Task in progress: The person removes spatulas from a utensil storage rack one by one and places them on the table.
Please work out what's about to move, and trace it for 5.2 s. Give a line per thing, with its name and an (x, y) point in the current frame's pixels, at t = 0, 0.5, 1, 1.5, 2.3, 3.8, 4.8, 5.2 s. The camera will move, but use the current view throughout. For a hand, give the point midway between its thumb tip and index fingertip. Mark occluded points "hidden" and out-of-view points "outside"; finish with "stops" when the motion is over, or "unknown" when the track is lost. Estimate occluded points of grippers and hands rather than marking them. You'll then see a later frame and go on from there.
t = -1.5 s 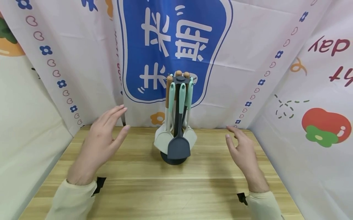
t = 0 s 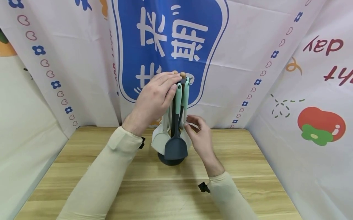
white spatula with mint handle: (185, 116) (185, 116) (195, 116) (208, 116) (229, 122) (251, 143) (247, 151) (245, 153)
right hand: (181, 120) (180, 121) (188, 120) (201, 119) (223, 123) (246, 142) (243, 151) (243, 154)

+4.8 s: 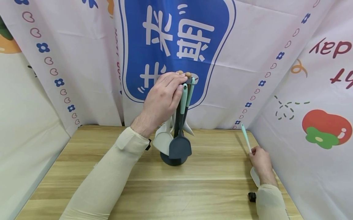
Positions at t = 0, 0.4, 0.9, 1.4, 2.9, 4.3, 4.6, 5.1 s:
right hand: (246, 153) (245, 155) (244, 158) (240, 146) (200, 130) (175, 129) (176, 129) (177, 131)

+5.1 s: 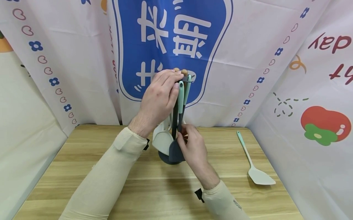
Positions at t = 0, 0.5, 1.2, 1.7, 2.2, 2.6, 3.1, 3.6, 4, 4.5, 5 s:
dark gray spatula with mint handle: (180, 121) (182, 122) (185, 123) (185, 123) (186, 124) (190, 125) (204, 121) (217, 122) (225, 124) (230, 131) (231, 138)
right hand: (174, 130) (177, 132) (180, 132) (180, 133) (181, 134) (184, 135) (198, 129) (213, 126) (222, 124) (226, 129) (228, 137)

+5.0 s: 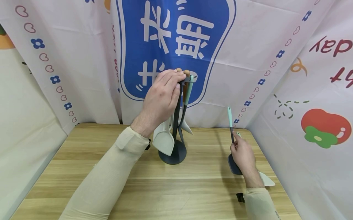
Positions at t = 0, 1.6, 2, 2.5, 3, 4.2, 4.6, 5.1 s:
dark gray spatula with mint handle: (233, 139) (234, 154) (235, 156) stops
right hand: (228, 138) (229, 154) (230, 154) (228, 147) (220, 137) (199, 127) (192, 123) (185, 115)

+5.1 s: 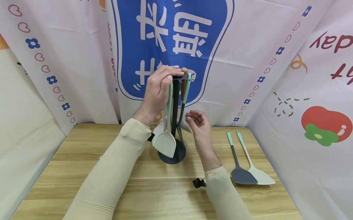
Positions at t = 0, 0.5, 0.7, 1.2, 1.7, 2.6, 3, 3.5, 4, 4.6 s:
dark gray spatula with mint handle: (182, 111) (182, 111) (183, 111) (188, 112) (192, 112) (204, 116) (209, 121) (215, 126) (219, 133) (220, 141)
right hand: (184, 114) (178, 112) (177, 113) (182, 114) (188, 112) (197, 114) (202, 119) (209, 125) (213, 131) (215, 138)

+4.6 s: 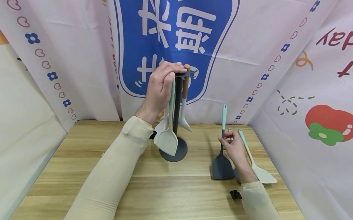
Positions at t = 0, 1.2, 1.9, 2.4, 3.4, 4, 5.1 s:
dark gray spatula with mint handle: (222, 140) (222, 148) (221, 149) (220, 152) stops
right hand: (217, 137) (216, 144) (215, 145) (216, 143) (200, 130) (190, 122) (179, 110)

